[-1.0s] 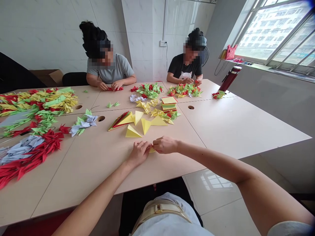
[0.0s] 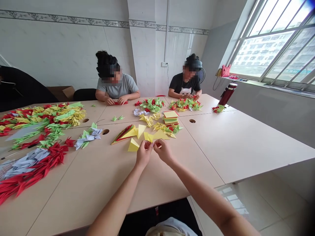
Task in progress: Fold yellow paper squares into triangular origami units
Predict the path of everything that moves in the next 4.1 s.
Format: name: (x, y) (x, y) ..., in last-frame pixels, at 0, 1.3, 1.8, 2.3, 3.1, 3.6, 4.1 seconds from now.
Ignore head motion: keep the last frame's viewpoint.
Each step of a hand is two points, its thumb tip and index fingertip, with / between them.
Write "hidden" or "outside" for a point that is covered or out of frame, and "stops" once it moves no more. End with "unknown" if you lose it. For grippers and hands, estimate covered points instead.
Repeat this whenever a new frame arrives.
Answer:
folded yellow origami paper: (153, 144) (153, 147) (157, 161) stops
left hand: (153, 144)/(151, 145) (155, 149)/(154, 148) (152, 164)/(156, 164) (152, 166)/(157, 166) (153, 166)/(156, 166) (153, 167)/(158, 166) (152, 166)/(156, 163)
right hand: (155, 145)/(155, 147) (156, 147)/(153, 146) (162, 162)/(158, 164) (162, 162)/(160, 163) (160, 161)/(160, 161) (160, 160)/(160, 159) (161, 161)/(160, 162)

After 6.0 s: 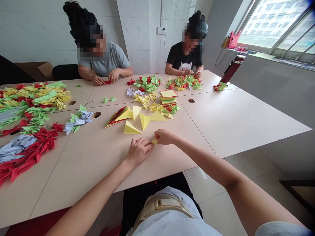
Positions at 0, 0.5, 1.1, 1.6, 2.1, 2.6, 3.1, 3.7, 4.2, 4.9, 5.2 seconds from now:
folded yellow origami paper: (154, 142) (153, 144) (156, 149) (153, 148) (154, 147) (154, 147) (154, 146) (154, 145) (155, 145) (151, 148) (150, 149)
left hand: (152, 147)/(154, 148) (146, 145)/(149, 142) (152, 148)/(156, 145) (151, 147)/(153, 147) (152, 149)/(154, 148) (151, 151)/(155, 151) (152, 151)/(156, 151) (152, 151)/(155, 151) (152, 152)/(155, 152) (148, 147)/(151, 147) (146, 144)/(147, 142)
right hand: (159, 143)/(157, 140) (159, 144)/(157, 143) (160, 145)/(161, 149) (158, 148)/(156, 146) (159, 147)/(157, 148) (157, 148)/(157, 147) (157, 148)/(157, 148) (158, 146)/(159, 146) (160, 144)/(159, 145) (157, 149)/(156, 149) (157, 147)/(156, 147)

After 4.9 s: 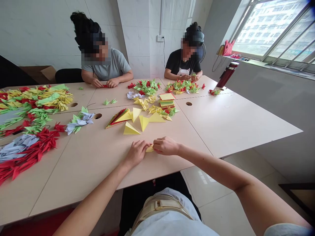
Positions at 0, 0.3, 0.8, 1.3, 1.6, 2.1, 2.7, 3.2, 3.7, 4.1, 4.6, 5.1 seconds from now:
folded yellow origami paper: (150, 148) (149, 149) (147, 128) (146, 131) (146, 132) (147, 132) (146, 132) (147, 133) (146, 133) (146, 131) (147, 132) (145, 130)
left hand: (147, 147)/(150, 147) (145, 144)/(146, 142) (147, 128)/(146, 130) (145, 130)/(144, 130) (144, 133)/(146, 130) (146, 131)/(146, 130) (146, 130)/(145, 132) (147, 131)/(144, 131) (147, 131)/(144, 131) (145, 129)/(145, 131) (150, 133)/(148, 133) (146, 131)/(145, 132)
right hand: (156, 149)/(155, 149) (156, 147)/(155, 148) (151, 129)/(152, 132) (147, 128)/(147, 127) (149, 129)/(146, 129) (148, 130)/(149, 131) stops

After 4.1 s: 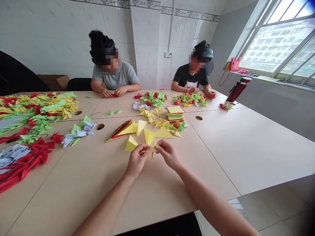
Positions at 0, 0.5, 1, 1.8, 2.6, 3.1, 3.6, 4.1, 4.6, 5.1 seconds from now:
folded yellow origami paper: (153, 151) (154, 152) (152, 150) (153, 151) (155, 151) (154, 153) (154, 153) (152, 153) (159, 155) (154, 150)
left hand: (151, 148)/(151, 149) (157, 154)/(155, 153) (153, 150)/(151, 151) (150, 147)/(151, 149) (152, 149)/(153, 152) (153, 150)/(153, 148) (156, 153)/(158, 154) (158, 154)/(156, 156) (156, 154)/(158, 155) (152, 150)/(152, 151)

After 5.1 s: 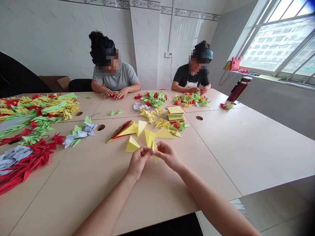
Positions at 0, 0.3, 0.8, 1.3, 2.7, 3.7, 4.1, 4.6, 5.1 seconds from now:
left hand: (153, 150)/(152, 152) (154, 151)/(154, 152) (154, 150)/(153, 153) (154, 150)/(152, 150) (154, 152)/(151, 152) (158, 155)/(157, 158) stops
right hand: (154, 151)/(156, 150) (153, 152)/(152, 150) (157, 146)/(155, 143) (157, 149)/(156, 146) (156, 148)/(158, 151) (154, 151)/(154, 150) (155, 149)/(155, 152) stops

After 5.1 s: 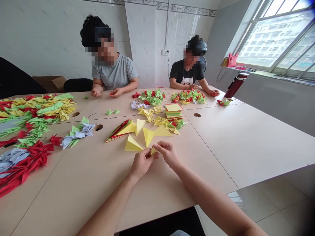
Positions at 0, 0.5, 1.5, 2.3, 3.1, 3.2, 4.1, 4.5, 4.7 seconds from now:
folded yellow origami paper: (154, 151) (149, 146) (150, 150) (151, 148) (151, 148) (150, 148) (151, 150) stops
left hand: (157, 154)/(156, 157) (150, 148)/(151, 150) (155, 153)/(155, 152) (150, 148)/(152, 149) stops

